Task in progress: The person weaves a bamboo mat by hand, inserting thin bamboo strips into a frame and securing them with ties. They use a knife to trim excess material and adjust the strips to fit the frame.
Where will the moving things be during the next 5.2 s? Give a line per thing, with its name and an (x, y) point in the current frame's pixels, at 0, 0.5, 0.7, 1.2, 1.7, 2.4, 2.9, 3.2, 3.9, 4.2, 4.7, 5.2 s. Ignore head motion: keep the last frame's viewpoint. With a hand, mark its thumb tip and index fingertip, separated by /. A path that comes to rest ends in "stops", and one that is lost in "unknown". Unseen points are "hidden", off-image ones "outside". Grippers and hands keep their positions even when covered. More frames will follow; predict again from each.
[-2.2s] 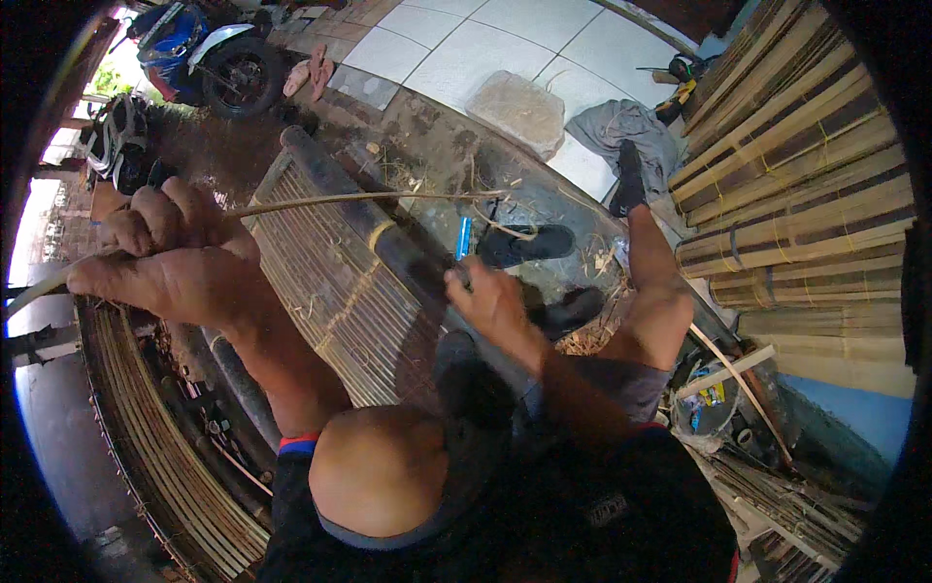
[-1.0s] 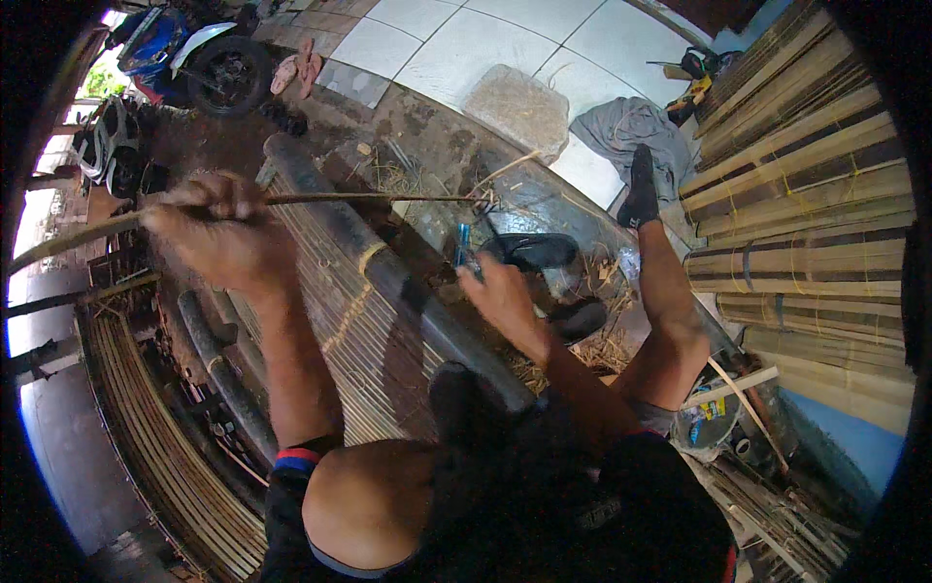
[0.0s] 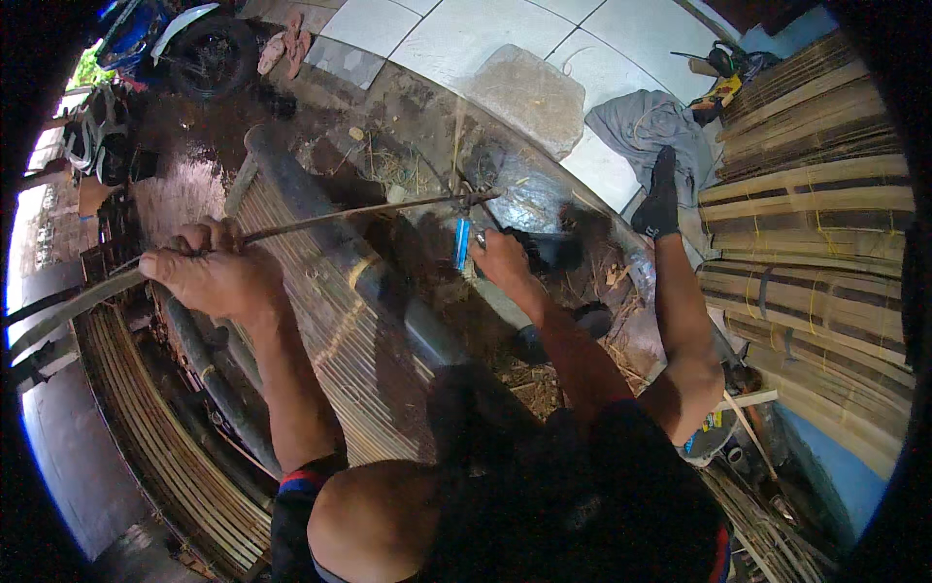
long thin bamboo strip: (265, 233) (259, 230) (260, 226) (288, 223) (201, 330) (361, 397) (425, 332) (411, 309) (382, 328) (408, 383) (396, 338) (415, 348)
large dark-bladed knife: (457, 201) (408, 220) (489, 209) (471, 220) (510, 234) (466, 231) (468, 209) (463, 246) (378, 329) (514, 211) (386, 359) (463, 275)
left hand: (141, 268)/(187, 249) (139, 251)/(176, 248) (135, 250)/(173, 245) (231, 236)/(273, 228) (108, 399)/(138, 381) (319, 450)/(353, 436) (402, 404)/(422, 406) (402, 364)/(418, 352) (374, 387)/(391, 364) (367, 477)/(379, 458) (389, 398)/(397, 382) (391, 434)/(392, 413)
right hand: (471, 242)/(485, 243) (453, 256)/(469, 253) (498, 248)/(511, 247) (476, 260)/(490, 256) (502, 270)/(502, 281) (457, 266)/(438, 271) (463, 240)/(447, 243) (464, 299)/(479, 275) (443, 336)/(449, 315) (532, 248)/(552, 242) (446, 373)/(451, 354) (497, 305)/(511, 295)

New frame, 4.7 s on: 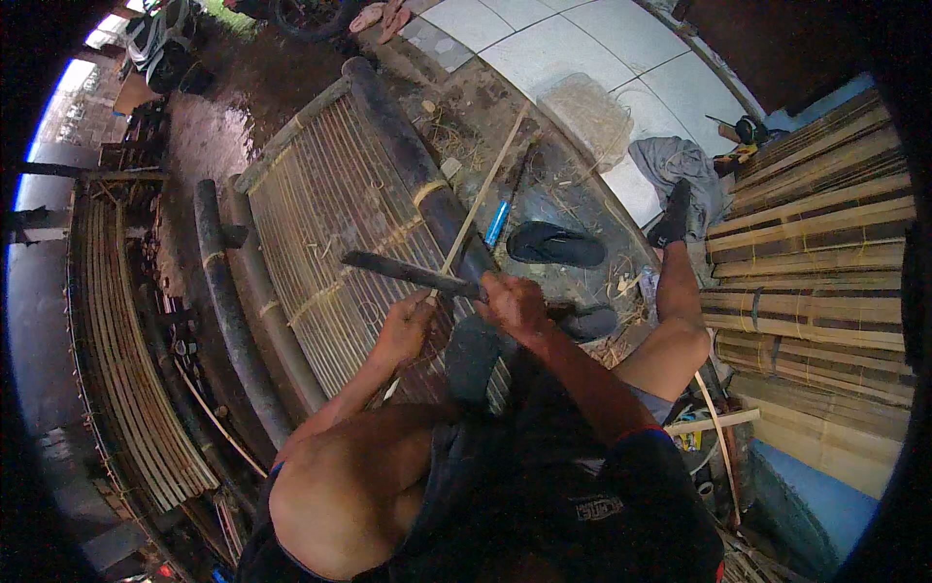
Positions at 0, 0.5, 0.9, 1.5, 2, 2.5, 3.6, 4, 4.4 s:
long thin bamboo strip: (459, 243) (469, 262) (470, 277) (470, 236) (472, 275) (469, 274) (468, 269) (467, 291) (457, 278)
large dark-bladed knife: (427, 277) (522, 220) (526, 229) (434, 273) (539, 197) (511, 230) (456, 272) (549, 219) (480, 237)
left hand: (431, 299)/(439, 292) (416, 343)/(419, 327) (417, 350)/(421, 333) (446, 285)/(452, 287) (428, 341)/(439, 335) (421, 354)/(435, 341) (455, 295)/(464, 288) (437, 327)/(447, 322) (432, 328)/(439, 313)
right hand: (480, 305)/(491, 289) (545, 253)/(557, 250) (543, 256)/(555, 254) (481, 310)/(493, 296) (556, 244)/(569, 237) (537, 263)/(548, 257) (500, 301)/(510, 285) (573, 245)/(583, 243) (524, 268)/(535, 262)

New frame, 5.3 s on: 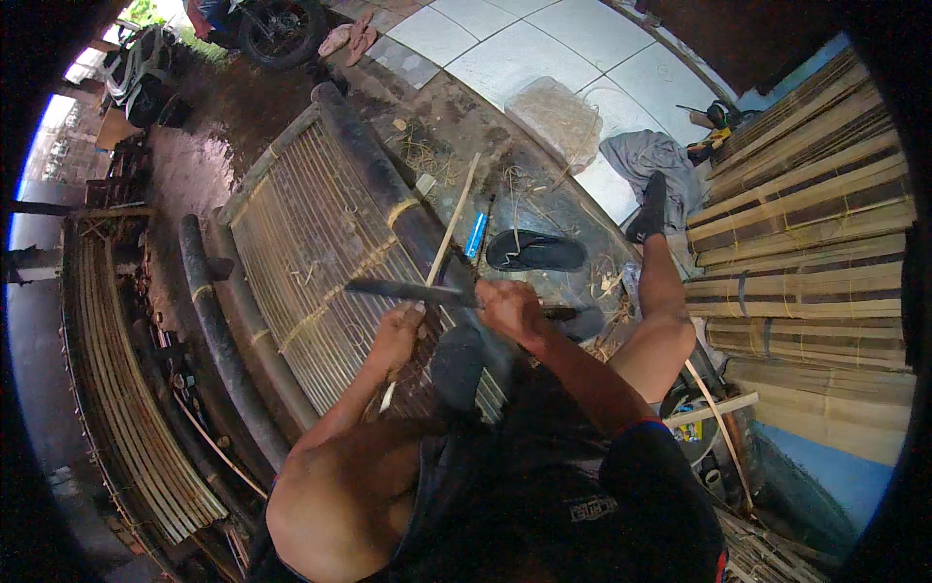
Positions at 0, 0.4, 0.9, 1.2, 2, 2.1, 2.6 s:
long thin bamboo strip: (433, 275) (417, 289) (432, 302) (409, 292) (460, 289) (453, 254) (452, 279)
large dark-bladed knife: (427, 294) (456, 267) (466, 265) (551, 209) (528, 217) (447, 292) (517, 228)
left hand: (423, 307)/(429, 311) (408, 321)/(419, 317) (411, 350)/(416, 335) (396, 338)/(400, 325) (427, 334)/(437, 346) (429, 304)/(441, 310) (425, 329)/(431, 320)
right hand: (475, 315)/(483, 295) (504, 284)/(510, 265) (503, 290)/(513, 280) (557, 250)/(567, 251) (517, 239)/(527, 244) (478, 314)/(492, 298) (539, 258)/(551, 251)

